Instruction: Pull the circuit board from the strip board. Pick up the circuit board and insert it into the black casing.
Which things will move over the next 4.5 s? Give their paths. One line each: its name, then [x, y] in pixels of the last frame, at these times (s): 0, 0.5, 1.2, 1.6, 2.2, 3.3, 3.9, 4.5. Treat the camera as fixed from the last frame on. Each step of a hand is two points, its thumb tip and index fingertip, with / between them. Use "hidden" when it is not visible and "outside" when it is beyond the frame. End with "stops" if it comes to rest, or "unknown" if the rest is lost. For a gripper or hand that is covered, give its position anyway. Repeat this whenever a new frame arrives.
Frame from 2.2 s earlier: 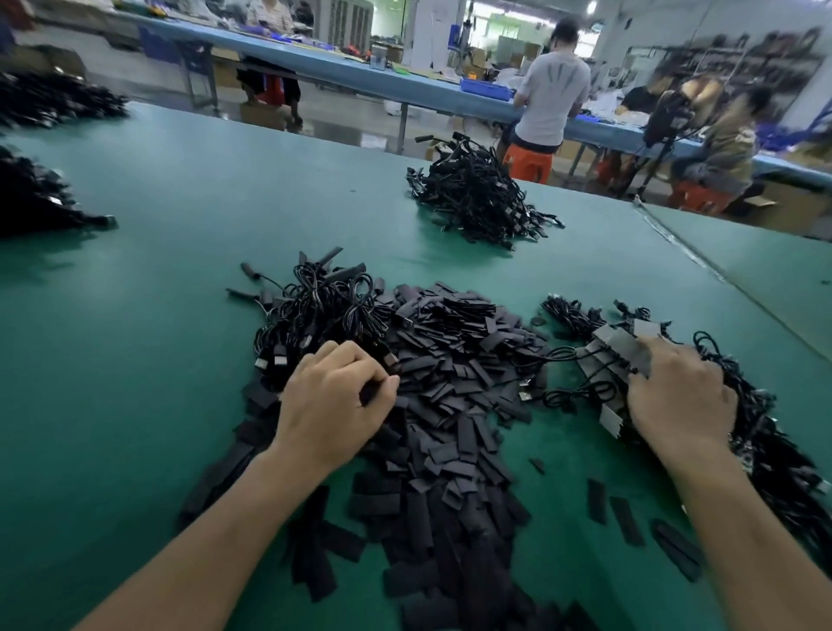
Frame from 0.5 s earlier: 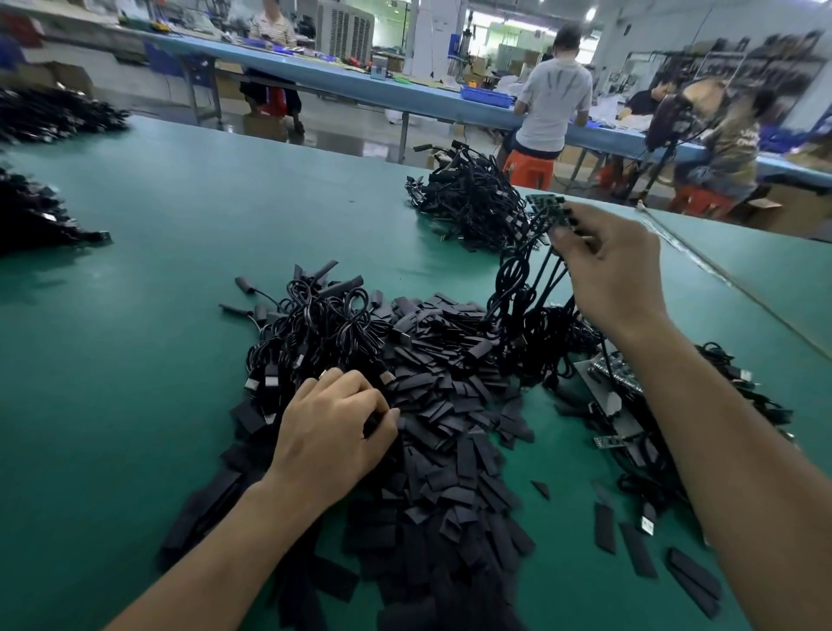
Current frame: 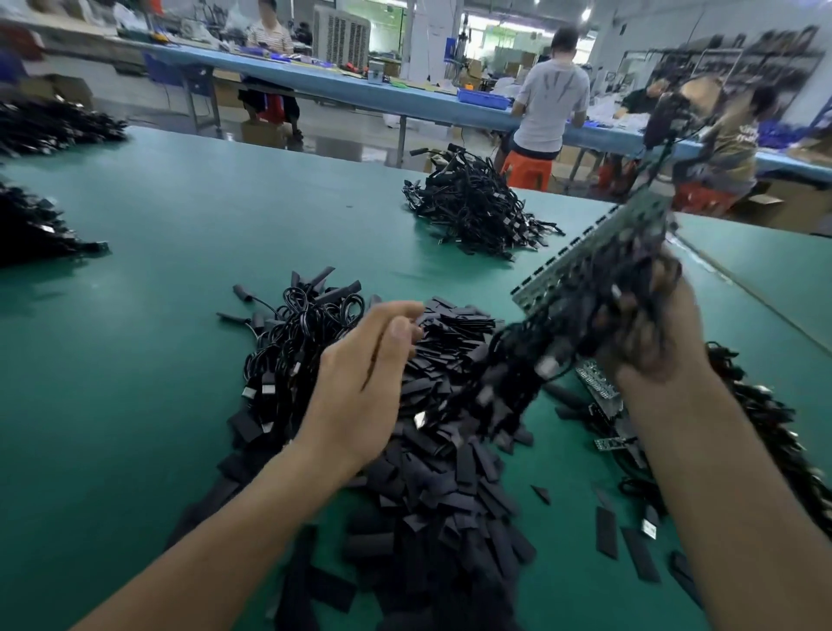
green circuit board strip with black cables: [530, 272] [516, 324] [466, 357] [461, 358] [489, 337] [613, 358] stops
small circuit board with black USB cable: hidden hidden hidden [431, 362] [411, 350] [413, 350] [407, 346] [404, 343]
left hand: [404, 320]/[426, 309] [450, 348]/[465, 342] [443, 370]/[451, 364] [445, 369]/[441, 368] [412, 330]/[417, 340] [407, 357]/[410, 347] [401, 350]/[405, 342] [397, 349]/[403, 338]

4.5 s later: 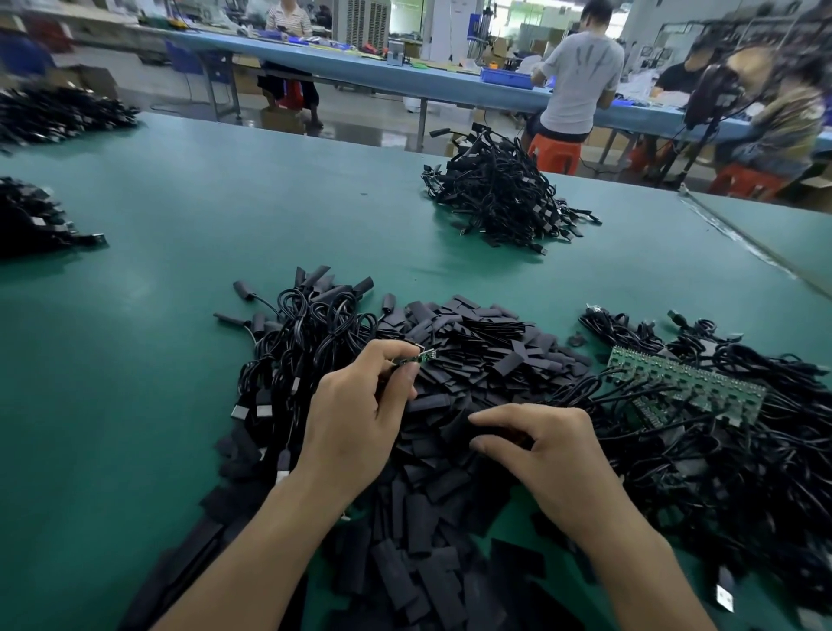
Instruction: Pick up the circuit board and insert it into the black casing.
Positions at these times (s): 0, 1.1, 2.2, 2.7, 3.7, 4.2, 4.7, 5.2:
small circuit board with black USB cable: [420, 356] [407, 346] [424, 365] [418, 357] [441, 415] [440, 414] [442, 418] [443, 425]
flat black casing sleeve: [460, 425] [433, 408] [449, 400] [449, 395] [469, 420] [469, 421] [470, 423] [466, 431]
left hand: [411, 364]/[418, 351] [396, 353]/[401, 342] [435, 379]/[428, 349] [425, 362]/[428, 367] [430, 408]/[395, 431] [429, 407]/[396, 431] [429, 413]/[401, 439] [439, 424]/[405, 446]
right hand: [473, 444]/[466, 417] [426, 414]/[431, 393] [431, 411]/[431, 375] [440, 406]/[443, 377] [463, 435]/[458, 402] [466, 439]/[460, 401] [466, 440]/[461, 404] [455, 447]/[445, 414]

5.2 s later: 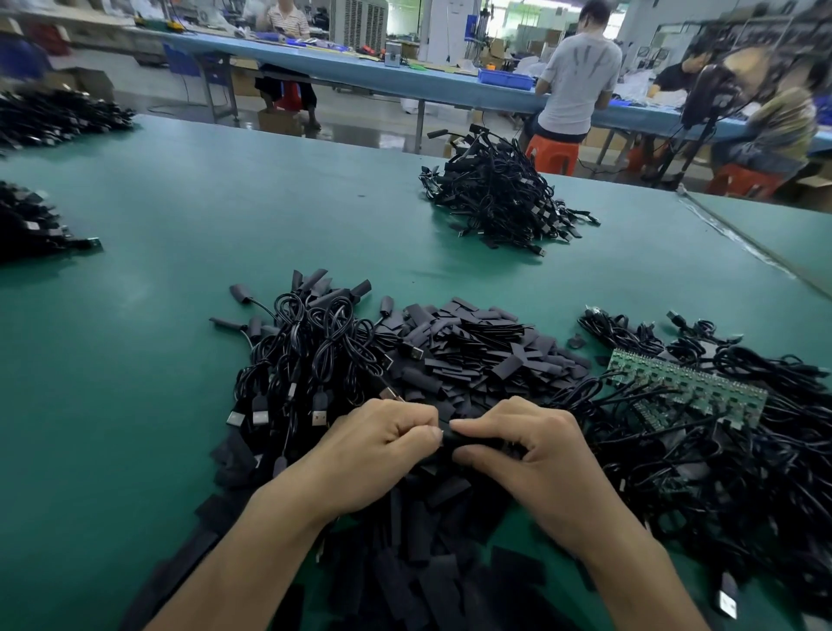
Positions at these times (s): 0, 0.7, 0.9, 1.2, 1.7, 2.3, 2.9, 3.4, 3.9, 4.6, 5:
green circuit board strip with black cables: [688, 388] [688, 388] [688, 388] [688, 388] [688, 388] [688, 388] [688, 388] [682, 390] [642, 366] [540, 363] [526, 368]
small circuit board with black USB cable: [442, 431] [435, 424] [436, 420] [436, 427] [436, 433] [438, 412] [470, 370] [312, 296] hidden hidden hidden
flat black casing sleeve: [465, 437] [458, 428] [459, 424] [456, 429] [453, 436] [447, 408] [481, 370] [333, 291] hidden hidden hidden
left hand: [438, 430]/[403, 452] [426, 420]/[430, 420] [423, 421]/[430, 412] [423, 427]/[432, 418] [425, 434]/[427, 421] [416, 417]/[389, 409] [437, 382]/[438, 375] [318, 294]/[313, 285] [431, 328]/[441, 321] [470, 383]/[500, 378] [470, 393]/[486, 385]
right hand: [455, 453]/[444, 420] [449, 441]/[445, 406] [455, 432]/[451, 405] [448, 436]/[442, 412] [441, 442]/[439, 423] [445, 422]/[458, 382] [496, 380]/[499, 372] [563, 371]/[568, 348] [538, 342]/[530, 355] [479, 401]/[445, 379] [458, 410]/[428, 387]

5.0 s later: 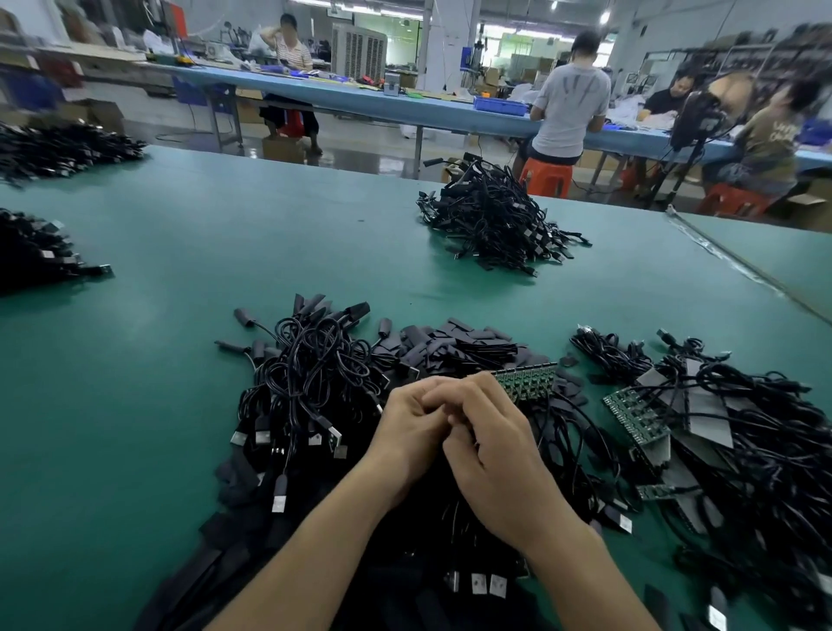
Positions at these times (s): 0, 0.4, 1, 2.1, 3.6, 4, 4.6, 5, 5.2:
green circuit board strip with black cables: [515, 386] [498, 387] [499, 392] [591, 394] [580, 432] [579, 436] [583, 463] [658, 491] [629, 478]
small circuit board with black USB cable: hidden [463, 389] [467, 389] [379, 311] [388, 346] [428, 377] [388, 385] [338, 375] [358, 321]
left hand: [464, 411]/[478, 403] [466, 398]/[476, 393] [471, 397]/[471, 399] [385, 314]/[394, 318] [388, 347]/[401, 361] [461, 407]/[453, 379] [404, 353]/[426, 381] [387, 337]/[389, 343] [372, 316]/[382, 299]
right hand: [452, 428]/[422, 406] [475, 388]/[473, 387] [471, 395]/[473, 398] [531, 359]/[530, 372] [479, 381]/[474, 387] [504, 376]/[493, 376] [460, 424]/[463, 450] [546, 394]/[537, 414] [503, 417]/[502, 430]

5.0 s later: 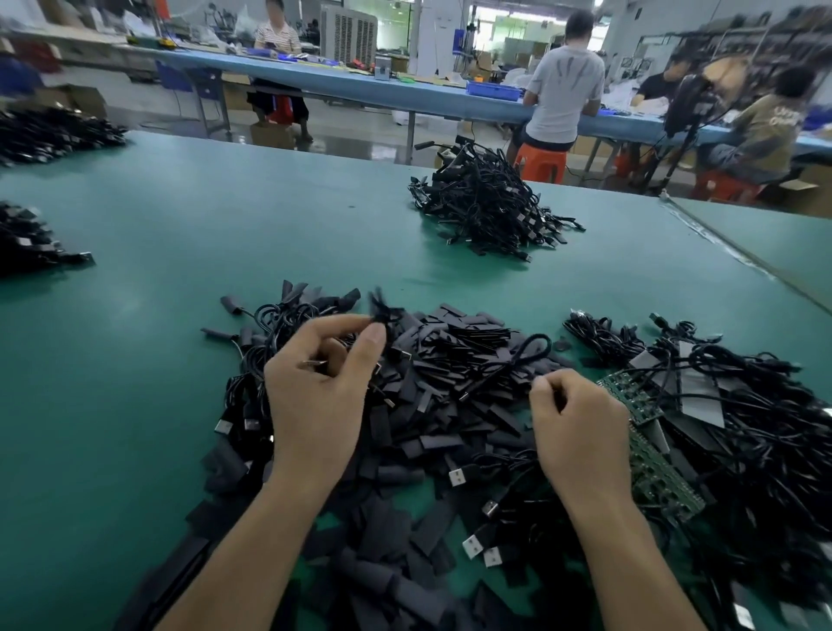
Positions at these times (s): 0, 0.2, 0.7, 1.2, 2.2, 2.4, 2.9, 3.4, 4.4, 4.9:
green circuit board strip with black cables: [650, 471] [621, 458] [611, 455] stops
small circuit board with black USB cable: [325, 359] [343, 302] [406, 347] [406, 382] [403, 396] [408, 396] [405, 411] [413, 398] [416, 409] [415, 414]
flat black casing sleeve: hidden hidden hidden [460, 435] [460, 400] [447, 408] [448, 423] [459, 404] [449, 419] [442, 422]
left hand: [376, 320]/[377, 325] [358, 297]/[368, 279] [418, 358]/[441, 336] [388, 379]/[397, 376] [391, 394]/[427, 392] [402, 390]/[426, 392] [423, 421]/[426, 408] [397, 397]/[399, 397] [402, 398]/[421, 401] [407, 399]/[421, 386]
right hand: [539, 377]/[530, 398] [496, 402]/[495, 415] [458, 441]/[449, 410] [431, 440]/[442, 420] [452, 409]/[449, 385] [445, 415]/[441, 401] [421, 442]/[425, 403] [445, 414]/[453, 390] [430, 431]/[436, 404] [424, 436]/[429, 404]

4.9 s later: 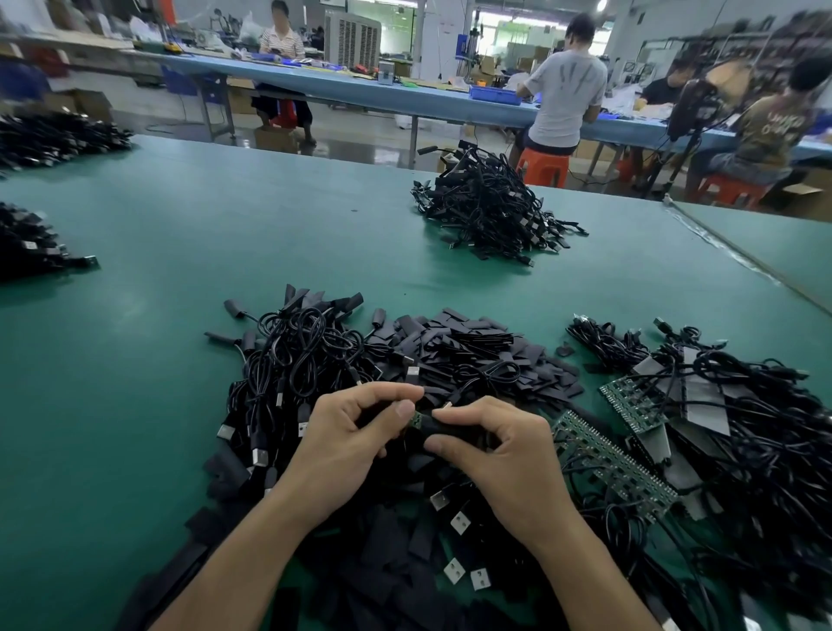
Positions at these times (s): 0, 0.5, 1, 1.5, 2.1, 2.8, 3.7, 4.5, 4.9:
green circuit board strip with black cables: [615, 463] [615, 463] [615, 463] [615, 463] [615, 463] [615, 463] [628, 471] [595, 408] [538, 408]
small circuit board with black USB cable: [417, 420] [425, 415] [427, 424] [428, 426] [431, 411] [464, 388] [317, 318] hidden hidden
flat black casing sleeve: [445, 428] [446, 417] [447, 428] [448, 431] [441, 405] [475, 386] [330, 311] hidden hidden
left hand: [410, 405]/[424, 392] [416, 410]/[432, 399] [421, 423]/[423, 396] [419, 425]/[417, 404] [421, 427]/[409, 398] [432, 418]/[428, 416] [329, 325]/[297, 288] [504, 429]/[504, 393] [492, 437]/[500, 426]
right hand: [426, 442]/[432, 410] [437, 427]/[439, 401] [433, 435]/[434, 411] [430, 436]/[432, 411] [450, 418]/[454, 389] [486, 390]/[487, 371] [520, 413]/[533, 376] [523, 377]/[525, 367] [510, 385]/[496, 361]

